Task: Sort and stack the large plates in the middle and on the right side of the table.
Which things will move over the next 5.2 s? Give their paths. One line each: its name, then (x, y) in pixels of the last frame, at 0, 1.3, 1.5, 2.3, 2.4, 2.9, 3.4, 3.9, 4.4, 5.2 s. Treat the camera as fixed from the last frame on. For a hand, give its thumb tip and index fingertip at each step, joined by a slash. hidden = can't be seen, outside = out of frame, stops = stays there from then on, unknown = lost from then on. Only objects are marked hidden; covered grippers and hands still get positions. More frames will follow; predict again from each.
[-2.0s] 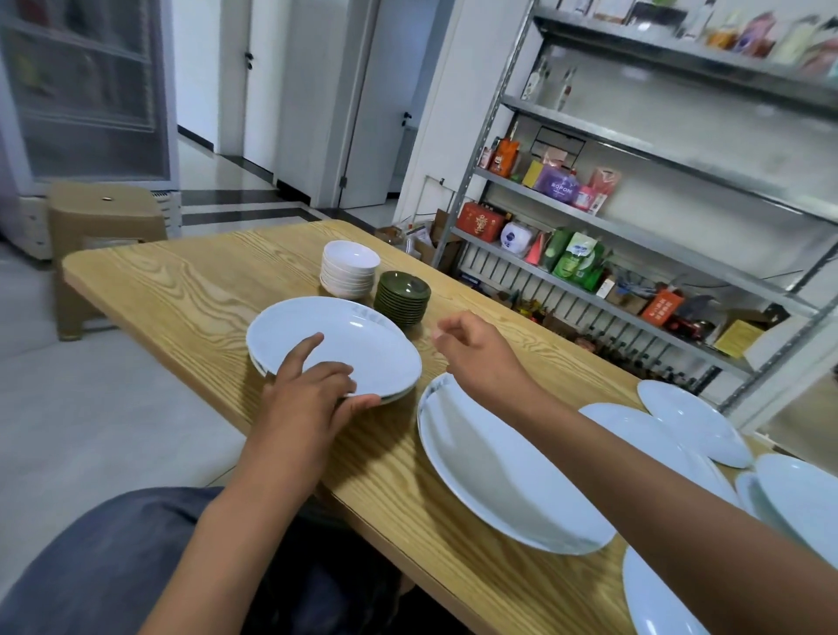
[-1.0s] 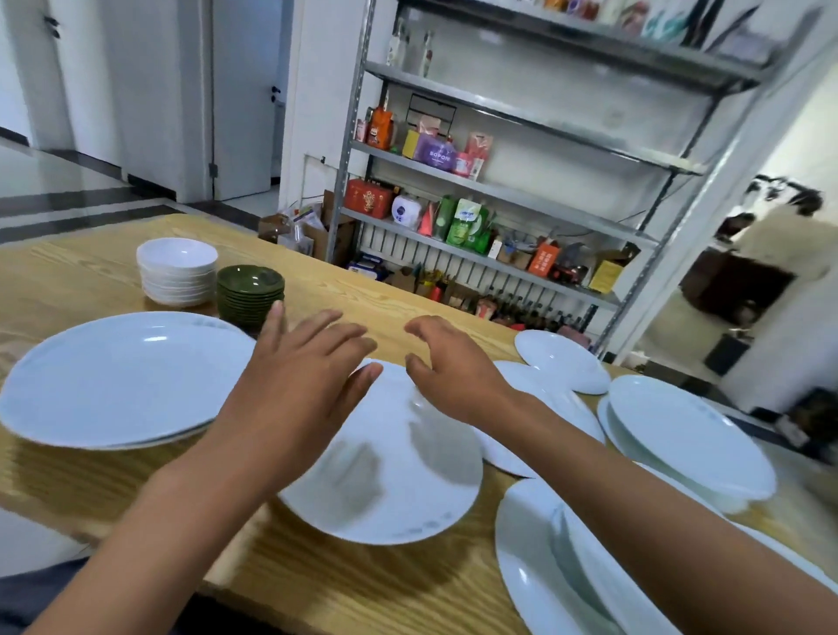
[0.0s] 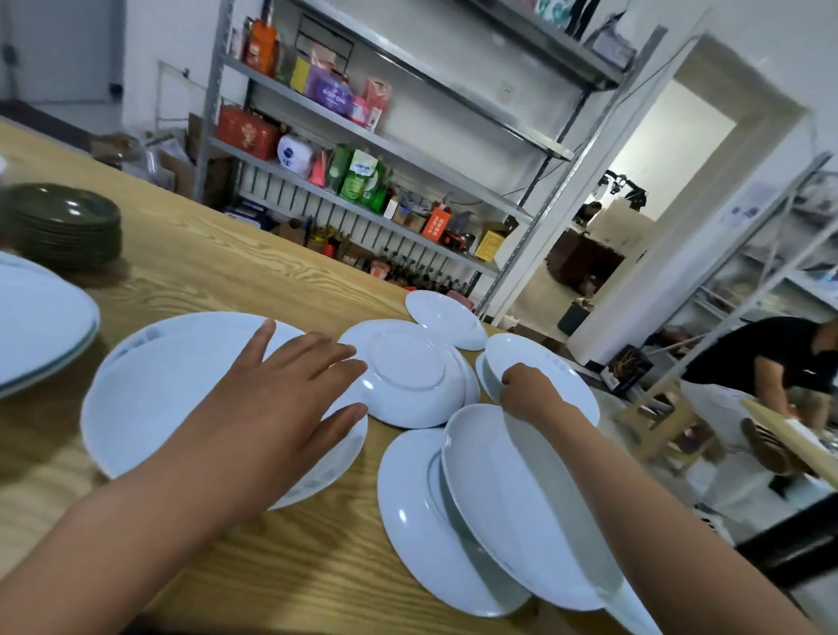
pale blue plate with lettering: (543, 377) (209, 302) (213, 353) (224, 371) (232, 377) stops
pale blue oval plate: (445, 319) (445, 319) (445, 319) (445, 319) (445, 319) (445, 319) (433, 311) (407, 300) (388, 294) (351, 225)
left hand: (357, 406)/(356, 377) (226, 388)/(216, 378) (243, 414)/(211, 433) (232, 403)/(217, 452) (261, 409)/(261, 410) (346, 303)/(356, 265) (310, 291)/(306, 268) (294, 313)/(290, 291) (285, 310)/(282, 295) (278, 308)/(283, 273)
right hand: (507, 394)/(507, 389) (301, 393)/(271, 377) (289, 438)/(265, 410) (400, 349)/(386, 339) (405, 341)/(393, 332) (443, 305)/(447, 310) (425, 301)/(455, 311) (419, 301)/(440, 294) (410, 289)/(429, 287) (355, 210)/(373, 196)

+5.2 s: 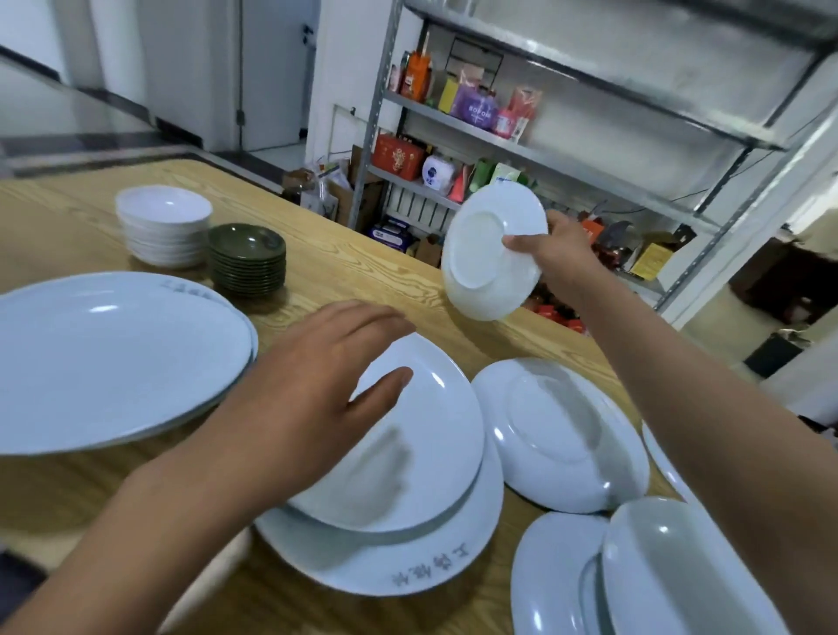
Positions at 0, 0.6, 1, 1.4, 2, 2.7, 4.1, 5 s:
pale blue oval plate: (494, 250) (223, 247) (100, 287) (94, 307) (85, 307) stops
pale blue plate with lettering: (555, 432) (555, 432) (555, 432) (555, 432) (555, 432) (550, 430) (575, 314) (401, 466)
left hand: (412, 369)/(420, 321) (171, 378)/(197, 330) (71, 393)/(67, 374) (55, 397)/(70, 371) (196, 380)/(216, 329) (436, 476)/(440, 438) (393, 494)/(404, 400) (377, 542)/(401, 530)
right hand: (501, 236)/(522, 219) (303, 304)/(283, 317) (220, 352)/(207, 324) (235, 361)/(232, 354) (397, 347)/(391, 338) (540, 382)/(587, 412) (592, 343)/(641, 323) (596, 522)/(510, 459)

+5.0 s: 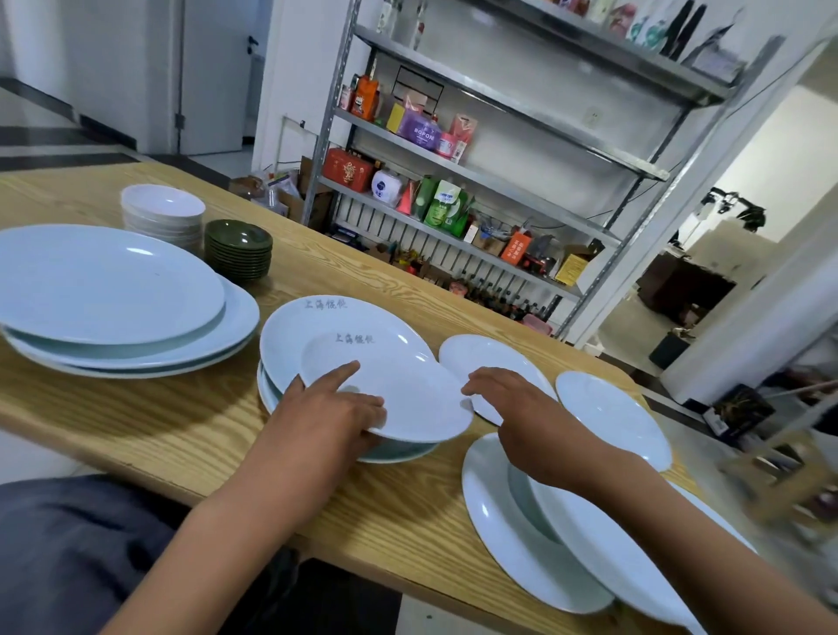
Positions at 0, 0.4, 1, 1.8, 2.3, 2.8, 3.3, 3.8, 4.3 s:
pale blue plate with lettering: (495, 372) (495, 372) (495, 380) (475, 357) (470, 347) (483, 288) (317, 274) (322, 321) (348, 341)
left hand: (374, 430)/(389, 425) (416, 471)/(377, 440) (409, 406)/(395, 352) (390, 389)/(373, 353) (385, 384)/(372, 346) (363, 387)/(357, 346) (315, 355)/(299, 279) (341, 392)/(331, 390) (363, 409)/(355, 395)
right hand: (517, 418)/(460, 384) (531, 391)/(506, 372) (478, 356)/(503, 346) (487, 336)/(517, 340) (489, 331)/(520, 341) (499, 259)/(520, 250) (370, 308)/(364, 323) (446, 346)/(404, 286) (483, 347)/(490, 355)

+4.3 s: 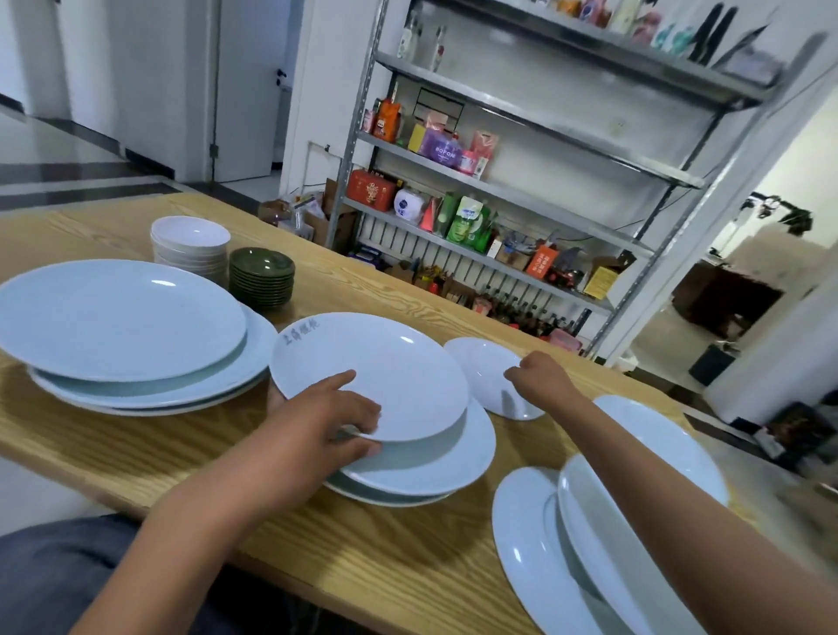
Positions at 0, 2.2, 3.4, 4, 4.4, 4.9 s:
pale blue oval plate: (495, 377) (503, 372) (350, 209) (161, 283) (186, 340) (182, 319)
left hand: (385, 448)/(377, 432) (485, 401)/(474, 402) (339, 272)/(357, 231) (132, 333)/(123, 328) (171, 406)/(144, 393) (269, 399)/(258, 329)
right hand: (511, 373)/(519, 382) (529, 369)/(529, 371) (396, 266)/(372, 265) (286, 285)/(255, 245) (374, 302)/(360, 292) (428, 329)/(416, 319)

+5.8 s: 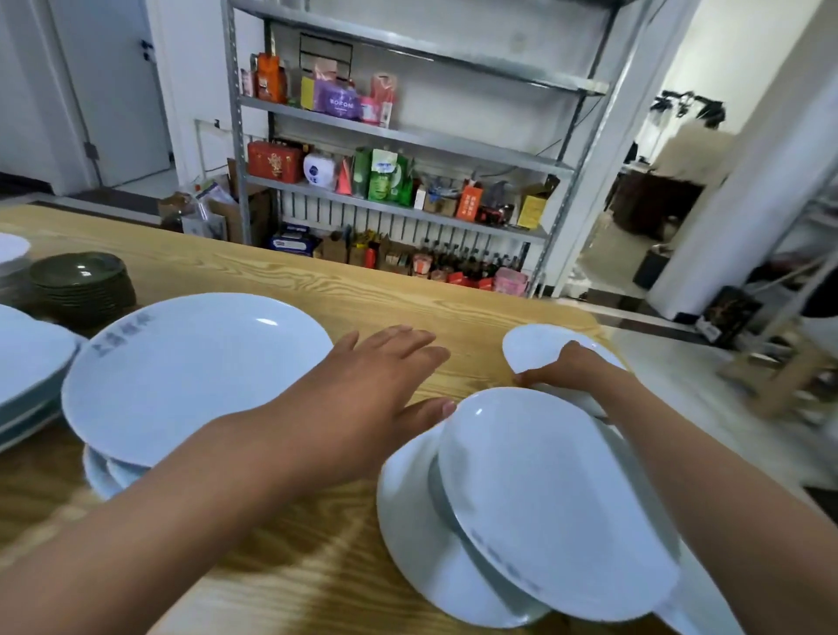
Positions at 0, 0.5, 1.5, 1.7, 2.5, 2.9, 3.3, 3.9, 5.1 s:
pale blue plate with lettering: (563, 364) (517, 355) (489, 339) (494, 325) (339, 229) (242, 394) (210, 447) (163, 471) (163, 471)
pale blue plate with lettering: (558, 501) (558, 501) (558, 501) (558, 501) (558, 501) (558, 501) (558, 501) (560, 497) (410, 345)
left hand: (455, 400)/(459, 341) (479, 399)/(480, 352) (459, 361)/(445, 360) (458, 354)/(431, 351) (288, 332)/(279, 216) (243, 445)/(252, 387) (192, 508)/(212, 452) (396, 558)/(416, 457) (313, 541)/(297, 408)
right hand: (521, 384)/(540, 368) (521, 341)/(542, 358) (525, 326)/(533, 328) (527, 305)/(523, 302) (413, 310)/(400, 314) (373, 418)/(356, 371) (463, 482)/(460, 432) (524, 621)/(553, 511) (471, 496)/(435, 482)

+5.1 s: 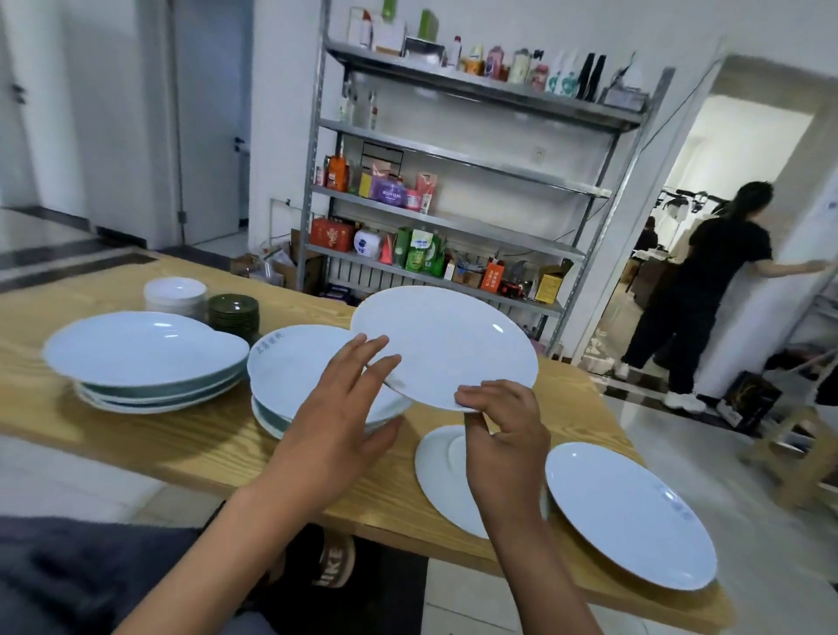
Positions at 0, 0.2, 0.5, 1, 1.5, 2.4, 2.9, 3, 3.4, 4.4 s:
pale blue plate with lettering: (444, 347) (376, 327) (288, 319) (315, 335) (304, 351) stops
pale blue oval plate with lettering: (458, 478) (458, 478) (458, 478) (458, 478) (471, 464) (457, 486) (486, 429) (506, 426) (428, 306) (123, 319)
left hand: (397, 422)/(399, 358) (345, 400)/(340, 340) (281, 385)/(278, 358) (307, 379)/(307, 367) (310, 389)/(299, 389) (390, 436)/(386, 442) (396, 415)/(407, 398) (396, 410)/(408, 383) (367, 378)/(369, 333) (156, 345)/(136, 341)
right hand: (470, 418)/(454, 396) (410, 392)/(391, 373) (327, 376)/(308, 364) (428, 417)/(417, 398) (461, 483)/(457, 469) (442, 553)/(442, 475) (515, 472)/(508, 422) (533, 433)/(531, 404) (467, 309)/(461, 299) (186, 310)/(204, 308)

